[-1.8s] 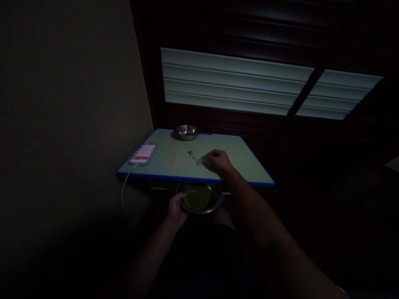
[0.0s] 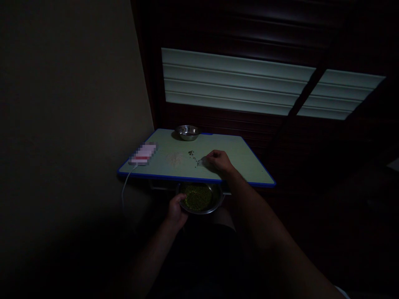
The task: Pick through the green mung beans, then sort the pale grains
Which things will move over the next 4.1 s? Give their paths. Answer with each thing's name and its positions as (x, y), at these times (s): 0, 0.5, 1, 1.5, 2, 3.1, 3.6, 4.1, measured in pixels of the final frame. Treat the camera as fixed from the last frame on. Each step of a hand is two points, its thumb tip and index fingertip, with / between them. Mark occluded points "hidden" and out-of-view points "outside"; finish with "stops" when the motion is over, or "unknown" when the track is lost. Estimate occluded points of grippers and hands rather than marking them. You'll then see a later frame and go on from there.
right hand: (206, 158)/(208, 159) (208, 157)/(208, 157) (207, 158)/(208, 158) (205, 159)/(206, 159) (200, 165)/(201, 163) (209, 155)/(208, 153) (206, 158)/(206, 157) (204, 160)/(205, 159)

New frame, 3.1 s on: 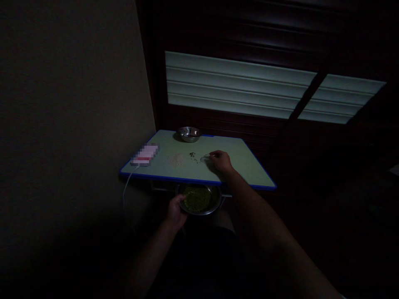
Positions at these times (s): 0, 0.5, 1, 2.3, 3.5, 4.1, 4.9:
clear plastic spoon: (206, 157) (203, 160) (202, 162) (195, 171) (201, 158) (199, 162) (195, 165)
right hand: (210, 157)/(209, 155) (207, 160)/(207, 159) (205, 162)/(205, 161) (200, 172)/(201, 169) (204, 159)/(204, 158) (204, 160)/(204, 161) (200, 165)/(201, 165)

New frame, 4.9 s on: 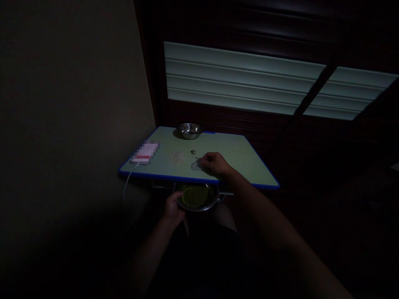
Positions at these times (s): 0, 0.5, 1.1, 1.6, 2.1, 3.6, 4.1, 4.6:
clear plastic spoon: (196, 164) (196, 170) (207, 153) (204, 158) (202, 159) (203, 153) stops
right hand: (201, 164)/(202, 163) (201, 170)/(201, 169) (212, 155)/(211, 153) (210, 159)/(210, 159) (209, 162)/(210, 161) (207, 155)/(207, 155) stops

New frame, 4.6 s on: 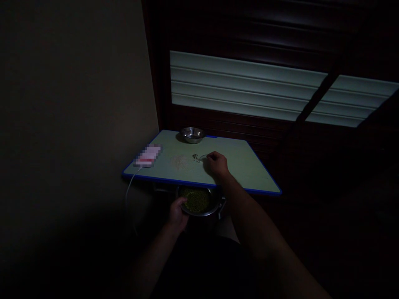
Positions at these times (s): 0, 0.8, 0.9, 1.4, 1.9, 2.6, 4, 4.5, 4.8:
clear plastic spoon: (203, 158) (202, 159) (203, 159) (203, 157) (202, 157) (200, 158) (204, 160) (199, 166) (197, 171)
right hand: (208, 158)/(206, 158) (207, 159)/(206, 160) (208, 158)/(206, 159) (208, 157)/(206, 158) (206, 158)/(204, 158) (206, 159)/(203, 158) (210, 160)/(207, 158) (204, 166)/(204, 165) (201, 171)/(201, 169)

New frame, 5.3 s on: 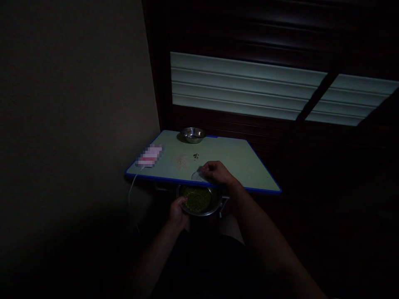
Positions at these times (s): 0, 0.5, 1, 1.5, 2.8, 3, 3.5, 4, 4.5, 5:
clear plastic spoon: (197, 173) (200, 164) (204, 150) (197, 156) (199, 161) (201, 162) (205, 161) (204, 163) stops
small cluster of loose mung beans: (196, 156) (196, 156) (196, 156) (194, 158) (196, 165) (199, 166) stops
right hand: (202, 174)/(201, 172) (207, 161)/(208, 161) (207, 151)/(206, 150) (203, 157)/(200, 156) (201, 161)/(202, 162) (203, 163)/(204, 164) (212, 159)/(212, 157) (208, 163)/(208, 162) stops

